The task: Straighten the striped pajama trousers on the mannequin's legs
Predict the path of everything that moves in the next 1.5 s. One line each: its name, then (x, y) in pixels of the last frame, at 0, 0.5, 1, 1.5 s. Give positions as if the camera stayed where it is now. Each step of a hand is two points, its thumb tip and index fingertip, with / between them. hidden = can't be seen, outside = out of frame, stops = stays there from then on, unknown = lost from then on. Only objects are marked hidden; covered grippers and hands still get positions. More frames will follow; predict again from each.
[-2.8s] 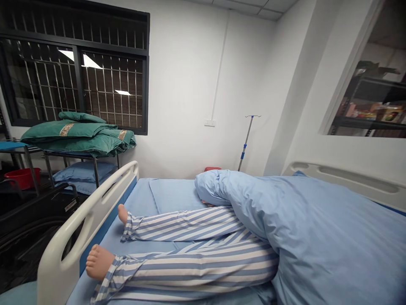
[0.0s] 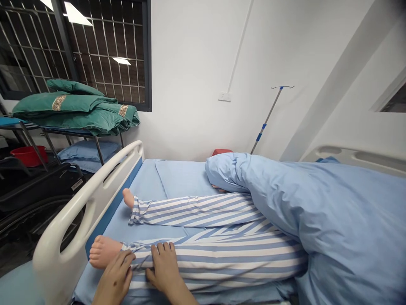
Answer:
striped pajama trousers: (209, 247) (211, 248) (216, 243) (217, 243)
left hand: (128, 269)/(135, 259) (129, 260)/(140, 247) (122, 262)/(133, 246) (125, 266)/(137, 246)
right hand: (146, 271)/(152, 247) (149, 274)/(152, 250) (177, 235)/(176, 228) (177, 242)/(178, 242)

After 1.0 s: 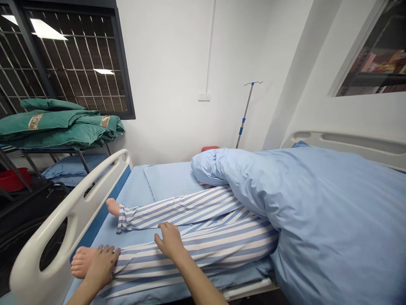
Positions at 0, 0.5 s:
right hand: (158, 235)/(158, 228) (160, 242)/(162, 242)

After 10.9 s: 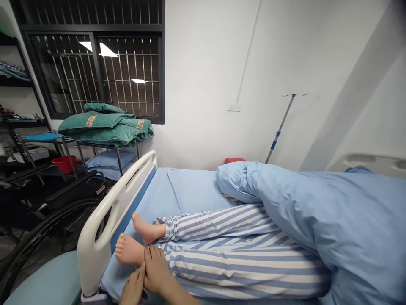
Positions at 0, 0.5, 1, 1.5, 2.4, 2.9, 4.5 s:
mannequin's left leg and foot: (131, 251) (140, 247) (140, 247) (140, 247) (140, 247) (140, 247) (133, 251)
left hand: (142, 267)/(148, 271) (141, 216)/(138, 210) (143, 211)/(140, 216) (139, 212)/(137, 214) (147, 217)/(146, 219) (147, 228)/(149, 228) unknown
right hand: (143, 268)/(145, 250) (147, 241)/(152, 223) (145, 240)/(152, 225) (146, 241)/(152, 225) (146, 238)/(152, 226) (149, 239)/(152, 225) (142, 250)/(145, 248)

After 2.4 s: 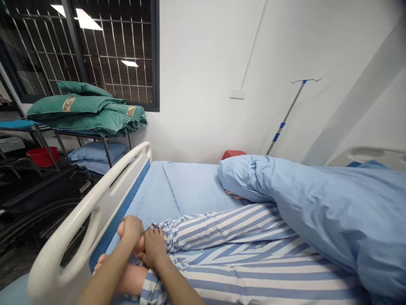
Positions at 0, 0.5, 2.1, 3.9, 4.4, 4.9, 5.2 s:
mannequin's left leg and foot: (129, 279) (129, 279) (117, 283) (113, 282) (117, 275) stops
mannequin's right leg and foot: (138, 241) (135, 235) (136, 238) (136, 238) (136, 238) (132, 233) (132, 233)
left hand: (138, 225)/(137, 227) (138, 244)/(141, 242) unknown
right hand: (137, 254)/(145, 235) (141, 253)/(145, 235) (130, 275)/(136, 269) (132, 274)/(136, 269) (138, 267)/(138, 259) (132, 263)/(139, 228) (132, 264)/(139, 227)

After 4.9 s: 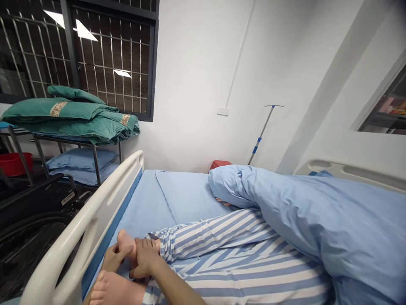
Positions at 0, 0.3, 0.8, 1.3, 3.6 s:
right hand: (129, 280)/(135, 240) (128, 280)/(135, 239) (129, 282)/(135, 241) (105, 289)/(105, 277) (130, 279)/(130, 279)

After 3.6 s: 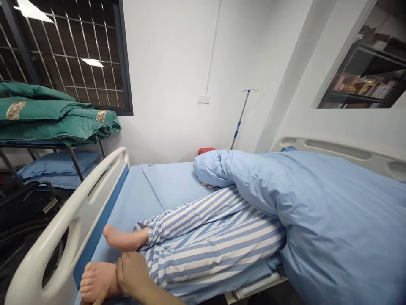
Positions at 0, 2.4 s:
right hand: (120, 264)/(121, 265) (146, 259)/(142, 261)

